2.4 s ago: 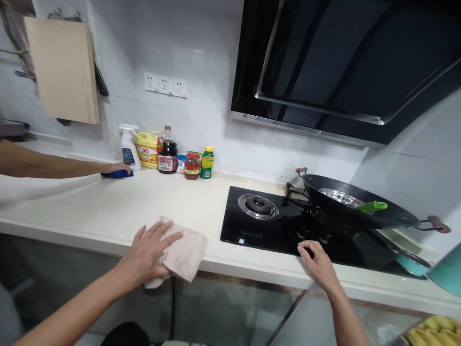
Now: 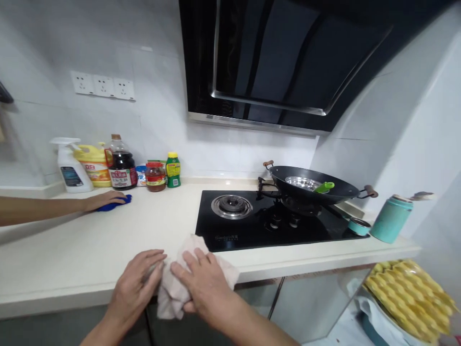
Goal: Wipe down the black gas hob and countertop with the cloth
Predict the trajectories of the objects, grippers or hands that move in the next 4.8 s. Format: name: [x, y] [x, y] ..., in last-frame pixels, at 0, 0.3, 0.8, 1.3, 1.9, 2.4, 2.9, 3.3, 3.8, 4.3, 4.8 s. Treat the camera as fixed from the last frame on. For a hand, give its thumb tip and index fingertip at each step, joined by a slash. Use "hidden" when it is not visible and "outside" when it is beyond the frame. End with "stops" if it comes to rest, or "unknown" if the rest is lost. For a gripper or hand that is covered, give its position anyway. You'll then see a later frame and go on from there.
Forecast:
pale pink cloth: [189, 277] [204, 277] [283, 265] [327, 261] [229, 271] [182, 291] [210, 283] [223, 285] [232, 291] [222, 292] [221, 307]
left hand: [161, 268]/[167, 261] [167, 253]/[167, 254] [169, 257]/[168, 257] [171, 257]/[170, 257] [176, 258]/[175, 256] [181, 273]/[181, 248] [204, 285]/[204, 251] [211, 290]/[220, 272] [213, 281]/[213, 254] [212, 295]/[223, 278] [206, 280]/[219, 269]
right hand: [182, 312]/[176, 266] [198, 304]/[201, 265] [292, 278]/[282, 250] [341, 274]/[325, 245] [231, 298]/[225, 258] [183, 320]/[174, 269] [225, 282]/[228, 265] [247, 286]/[242, 279] [243, 257]/[244, 256] [232, 265]/[230, 251] [244, 301]/[241, 272]

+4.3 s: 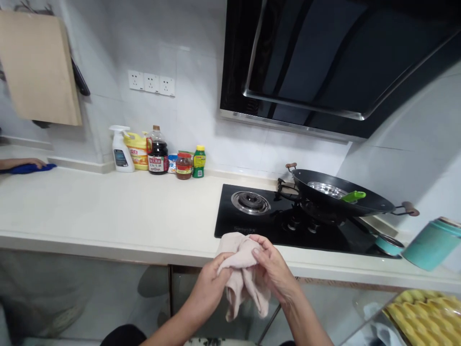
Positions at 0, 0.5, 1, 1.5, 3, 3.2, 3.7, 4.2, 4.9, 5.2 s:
pale pink cloth: [242, 271] [239, 284] [247, 277] [243, 252] [223, 230] stops
left hand: [233, 272]/[242, 260] [230, 257]/[240, 251] [225, 227]/[234, 226] [209, 219]/[211, 220] [198, 213]/[193, 211] [195, 213]/[190, 211] [191, 224]/[179, 225] unknown
right hand: [253, 250]/[250, 239] [259, 285]/[257, 260] [269, 270]/[276, 279] [286, 237]/[283, 237] [263, 230]/[258, 223] [269, 234]/[265, 232] [254, 240]/[261, 248] [267, 219]/[273, 226] [269, 239]/[268, 237] [252, 245]/[251, 248]

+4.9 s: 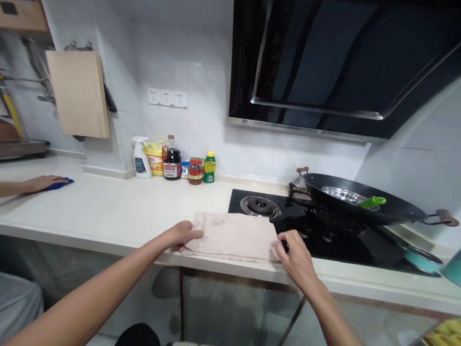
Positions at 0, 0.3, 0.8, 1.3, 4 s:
pale pink cloth: [233, 236] [230, 236] [229, 236] [234, 238] [259, 240]
left hand: [203, 236]/[196, 235] [204, 229]/[200, 228] [195, 238]/[189, 231] [199, 234]/[197, 231] [280, 250]/[273, 227]
right hand: [278, 245]/[277, 243] [260, 251]/[259, 253] [260, 253]/[259, 254] [289, 239]/[287, 241] [297, 232]/[293, 227]

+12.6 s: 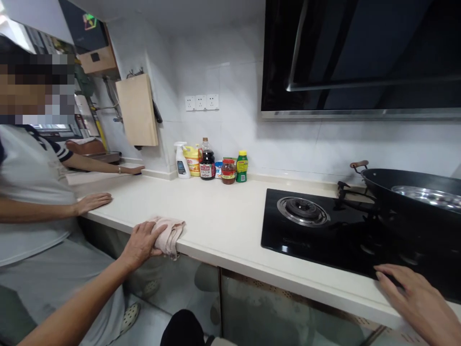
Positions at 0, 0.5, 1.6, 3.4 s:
pale pink cloth: [165, 235] [216, 249] [286, 271] outside
left hand: [160, 246]/[164, 229] [215, 266]/[219, 243] [257, 245]/[261, 236] [245, 233]/[243, 228]
right hand: [378, 278]/[375, 273] [378, 274]/[373, 269] [265, 277]/[270, 254] [433, 260]/[438, 259]

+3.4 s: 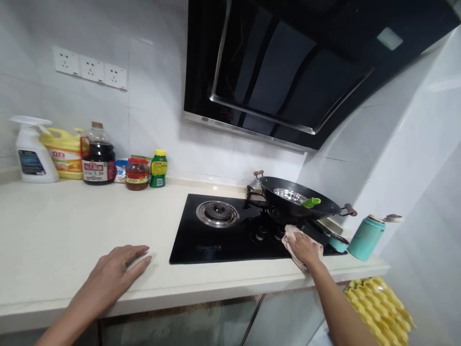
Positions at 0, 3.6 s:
pale pink cloth: [300, 247] [259, 253]
right hand: [289, 239]/[291, 237] [259, 244]/[261, 240]

